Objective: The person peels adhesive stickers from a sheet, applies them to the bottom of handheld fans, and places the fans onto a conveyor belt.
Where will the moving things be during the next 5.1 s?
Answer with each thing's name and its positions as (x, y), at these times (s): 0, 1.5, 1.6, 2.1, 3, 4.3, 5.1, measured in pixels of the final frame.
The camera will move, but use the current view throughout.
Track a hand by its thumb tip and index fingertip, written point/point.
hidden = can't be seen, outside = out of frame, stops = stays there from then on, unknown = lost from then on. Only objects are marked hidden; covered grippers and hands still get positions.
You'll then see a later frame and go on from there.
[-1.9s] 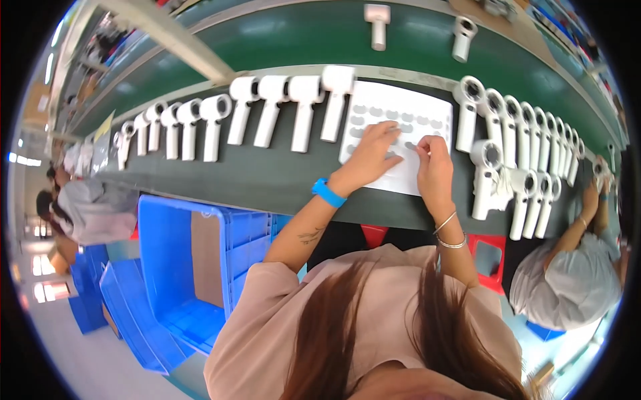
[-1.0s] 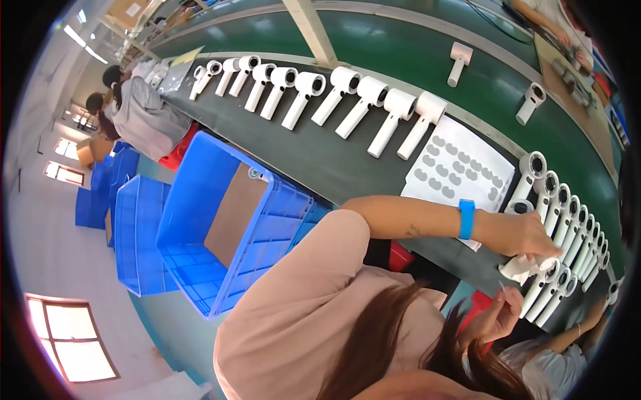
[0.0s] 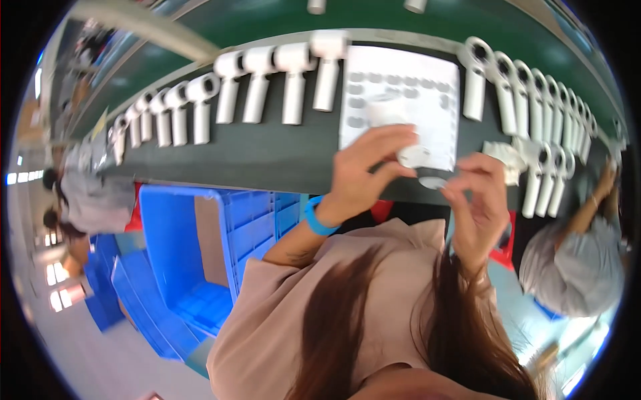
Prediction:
white handheld fan: (397, 125) (414, 131) (416, 132) (421, 129) (429, 130) (374, 114) outside
gray oval sticker: (432, 182) (427, 168) (428, 168) (428, 168) (423, 171) (392, 143) hidden
left hand: (406, 164)/(416, 136) (410, 177)/(423, 142) (410, 177)/(423, 142) (412, 177)/(423, 143) (412, 176)/(423, 150) (391, 132)/(398, 122) (329, 133)/(338, 108)
right hand: (450, 186)/(456, 183) (442, 171)/(471, 144) (442, 172)/(470, 145) (443, 171)/(472, 148) (436, 172)/(470, 152) (398, 149)/(388, 117) (384, 1)/outside

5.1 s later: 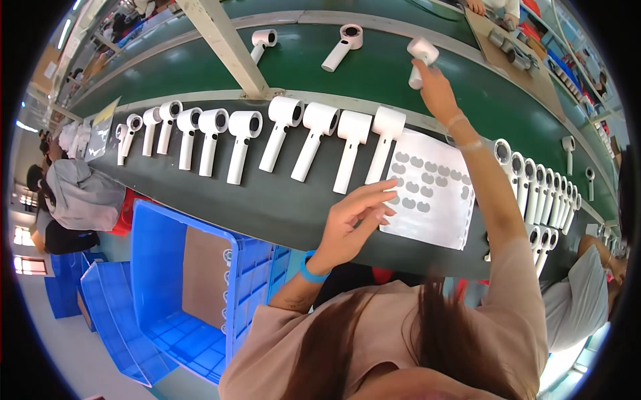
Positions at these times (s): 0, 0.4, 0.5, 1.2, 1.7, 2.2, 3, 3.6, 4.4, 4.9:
white handheld fan: (421, 61) (415, 77) stops
white handheld fan: (502, 156) (502, 156) (502, 156) (502, 156) (502, 156) (490, 160) (429, 206) stops
gray oval sticker: (423, 207) (423, 207) (423, 207) (423, 207) (421, 206) (483, 249) (473, 249) (446, 239) stops
left hand: (380, 212)/(394, 193) (357, 203)/(365, 193) (360, 199)/(366, 189) (411, 214)/(418, 194) (407, 220)/(413, 194) (482, 204)/(491, 207) (437, 229)/(437, 211) (430, 245)/(438, 217) (426, 242)/(435, 218) (426, 242)/(436, 219)
right hand: (424, 83)/(414, 63) (426, 101)/(419, 85) (429, 132)/(427, 124) (427, 205)/(429, 200) (424, 207)/(427, 206) (486, 257)/(491, 253) (474, 251)/(481, 242) (451, 238)/(455, 227) (449, 239)/(466, 229) (448, 239)/(466, 230)

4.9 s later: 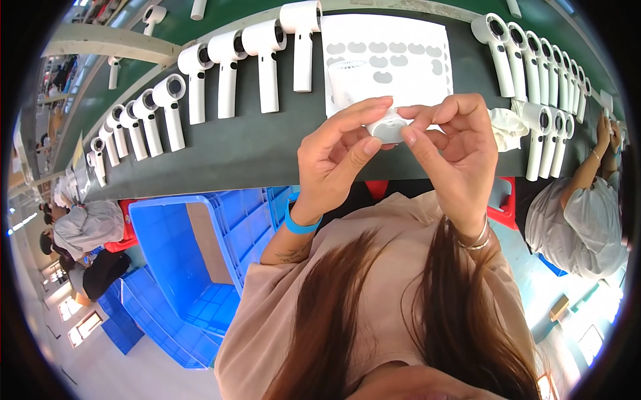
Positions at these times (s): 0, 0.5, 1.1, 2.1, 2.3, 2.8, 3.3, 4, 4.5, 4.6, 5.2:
white handheld fan: (362, 96) (364, 96) (367, 93) (341, 110) (322, 115) outside outside stops
gray oval sticker: (389, 132) (388, 134) (391, 136) (357, 106) (359, 114) hidden hidden hidden hidden hidden hidden
gray oval sticker: hidden hidden hidden hidden hidden (371, 110) (371, 110) (371, 110) (377, 114) (383, 122) (471, 178)
left hand: (377, 142)/(382, 107) (377, 140)/(383, 111) (380, 139)/(384, 114) (373, 124)/(359, 85) (357, 123)/(365, 96) (272, 146)/(281, 154) (268, 149)/(279, 147) (354, 107)/(364, 92) (361, 107)/(369, 91) (360, 108)/(369, 92) (497, 83)/(506, 80)
right hand: (408, 132)/(433, 114) (407, 133)/(433, 117) (408, 135)/(440, 115) (367, 117)/(349, 89) (365, 131)/(346, 100) outside outside (379, 111)/(382, 107) (388, 114)/(389, 109) (391, 119)/(392, 112) (471, 180)/(475, 178)

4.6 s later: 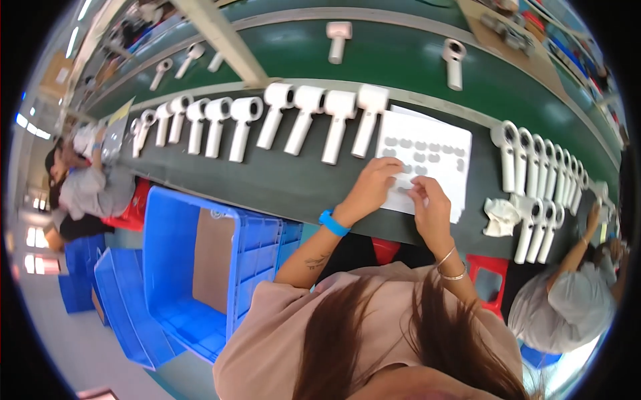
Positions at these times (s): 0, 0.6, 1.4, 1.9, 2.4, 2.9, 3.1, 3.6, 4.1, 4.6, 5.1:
white handheld fan: (507, 154) (501, 146) (436, 161) (429, 169) (434, 172) (439, 173) (440, 173) (442, 172) (446, 172) (447, 172) (437, 171)
gray oval sticker: (405, 191) (464, 239) (466, 224) (443, 202) (441, 200) (443, 201) (444, 201) (445, 200) (445, 201) (445, 203) (423, 187)
left hand: (387, 179)/(397, 168) (496, 172)/(504, 169) (433, 178)/(431, 151) (421, 205)/(430, 175) (427, 215)/(440, 182) (428, 212)/(441, 184) (429, 211)/(441, 185) (430, 210)/(442, 184) (432, 206)/(443, 188) (430, 208)/(443, 191) (422, 193)/(428, 176)
right hand: (410, 192)/(411, 186) (464, 245)/(467, 243) (467, 229)/(470, 220) (447, 208)/(473, 193) (449, 206)/(472, 194) (448, 208)/(472, 199) (449, 208)/(473, 200) (450, 208)/(475, 200) (450, 207)/(474, 201) (448, 209)/(471, 201) (424, 192)/(421, 162)

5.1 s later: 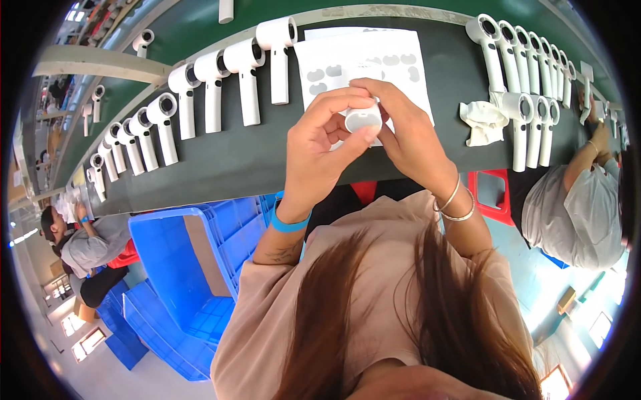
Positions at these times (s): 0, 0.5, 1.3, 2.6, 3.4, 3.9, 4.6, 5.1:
white handheld fan: (365, 98) (332, 85) outside outside stops
gray oval sticker: hidden hidden (324, 119) (354, 127) (547, 146) hidden hidden hidden
left hand: (368, 127)/(370, 102) (357, 112)/(359, 104) (315, 118)/(321, 105) (332, 143)/(324, 107) (334, 135)/(323, 104) unknown
right hand: (378, 121)/(358, 86) (373, 118)/(356, 82) outside (362, 131)/(363, 125) (532, 141)/(545, 135) (528, 145)/(546, 137) (513, 119)/(535, 105) (480, 70)/(511, 52)

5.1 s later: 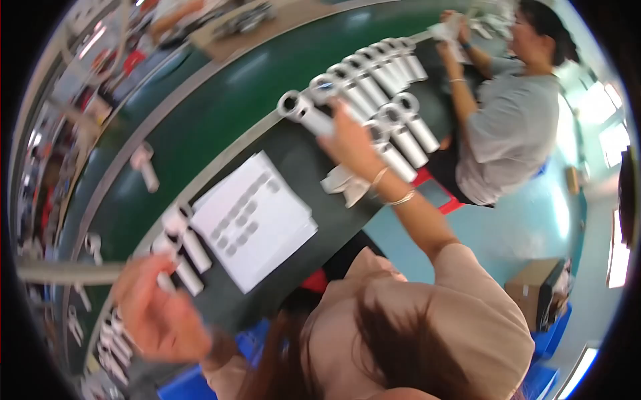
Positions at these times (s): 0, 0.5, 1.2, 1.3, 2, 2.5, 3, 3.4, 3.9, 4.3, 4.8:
white handheld fan: (309, 116) (243, 228) (239, 252) (238, 253) (247, 253) (250, 252) (252, 253) (252, 253) (249, 254) (249, 255) (244, 260)
gray oval sticker: hidden hidden (253, 271) (255, 268) (257, 274) (262, 273) (262, 274) (261, 274) (267, 274) (268, 276) (255, 280)
left hand: (180, 309)/(143, 274) (267, 256)/(238, 227) (274, 272)/(256, 253) (275, 275)/(256, 255) (283, 283)/(262, 254) (283, 280)/(268, 252) (282, 280)/(268, 254) (281, 281)/(269, 255) (282, 281)/(272, 259) (284, 282)/(272, 261) (266, 282)/(255, 260)
right hand: (323, 136)/(332, 98) (278, 231)/(242, 227) (295, 256)/(283, 251) (295, 258)/(285, 249) (290, 265)/(282, 238) (295, 262)/(296, 228) (295, 263)/(296, 234) (293, 264)/(297, 235) (292, 265)/(295, 235) (293, 265)/(297, 234) (289, 256)/(277, 222)

